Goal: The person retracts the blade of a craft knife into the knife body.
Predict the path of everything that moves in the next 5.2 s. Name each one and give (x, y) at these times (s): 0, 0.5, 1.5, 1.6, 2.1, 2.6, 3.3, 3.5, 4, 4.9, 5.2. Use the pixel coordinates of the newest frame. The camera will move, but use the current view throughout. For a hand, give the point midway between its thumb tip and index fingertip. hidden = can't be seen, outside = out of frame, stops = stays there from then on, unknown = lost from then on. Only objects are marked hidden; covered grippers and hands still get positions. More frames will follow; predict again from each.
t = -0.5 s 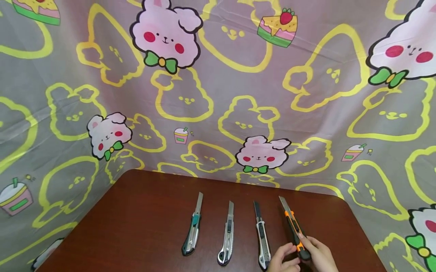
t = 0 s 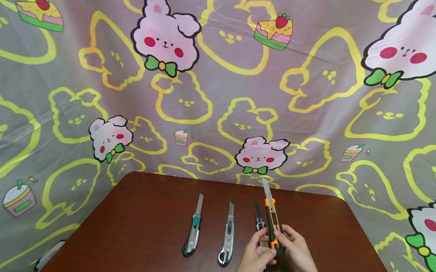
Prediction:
orange and black craft knife: (274, 220) (251, 223) (250, 238) (250, 239) (248, 239) (248, 235) (246, 237) (247, 238) stops
left hand: (271, 241) (251, 237) (250, 245) (250, 246) (249, 246) (247, 243) (246, 244) (247, 245) stops
right hand: (274, 230) (250, 228) (246, 226) (246, 227) (245, 227) (250, 221) (245, 228) (246, 229) (243, 232) stops

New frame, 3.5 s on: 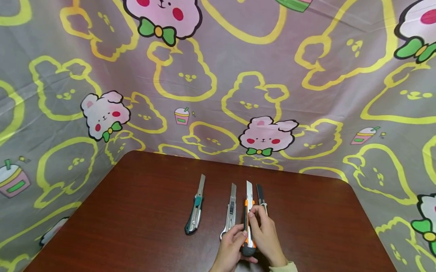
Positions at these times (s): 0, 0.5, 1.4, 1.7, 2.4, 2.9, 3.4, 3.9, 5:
right hand: (249, 214) (247, 216) (247, 217) (247, 217) (245, 219) (245, 220) (244, 220) (245, 220) (242, 224)

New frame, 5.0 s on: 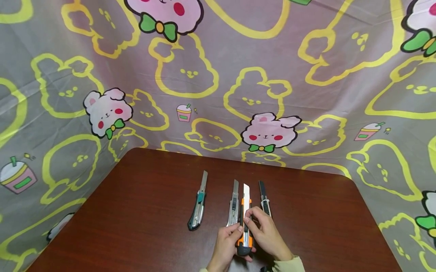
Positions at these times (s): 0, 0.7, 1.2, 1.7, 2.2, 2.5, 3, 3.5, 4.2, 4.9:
orange and black craft knife: (245, 222) (246, 222) (245, 222) (245, 222) (244, 222) (244, 222) (244, 222) (243, 221) (242, 218) (254, 215)
right hand: (244, 220) (244, 221) (245, 222) (243, 224) (243, 224) (243, 224) (242, 226) (241, 228) (239, 227) (248, 223)

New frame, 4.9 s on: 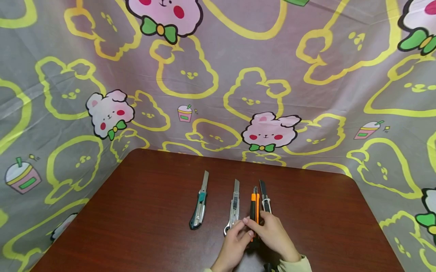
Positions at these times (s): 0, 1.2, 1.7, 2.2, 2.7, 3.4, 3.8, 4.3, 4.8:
orange and black craft knife: (255, 214) (296, 222) stops
silver and black craft knife with dark blade: (267, 208) (267, 208) (267, 208) (268, 217) stops
left hand: (254, 226) (273, 225) (271, 228) (274, 236) (270, 233) (267, 238) stops
right hand: (249, 222) (294, 224) (294, 222) (285, 210) (262, 205) stops

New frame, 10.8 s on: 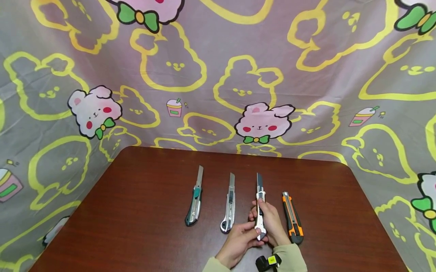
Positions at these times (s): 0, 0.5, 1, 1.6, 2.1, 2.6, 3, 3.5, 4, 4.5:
left hand: (263, 230) (262, 229) (262, 227) (262, 227) (262, 227) (260, 226) (260, 226) (258, 223) stops

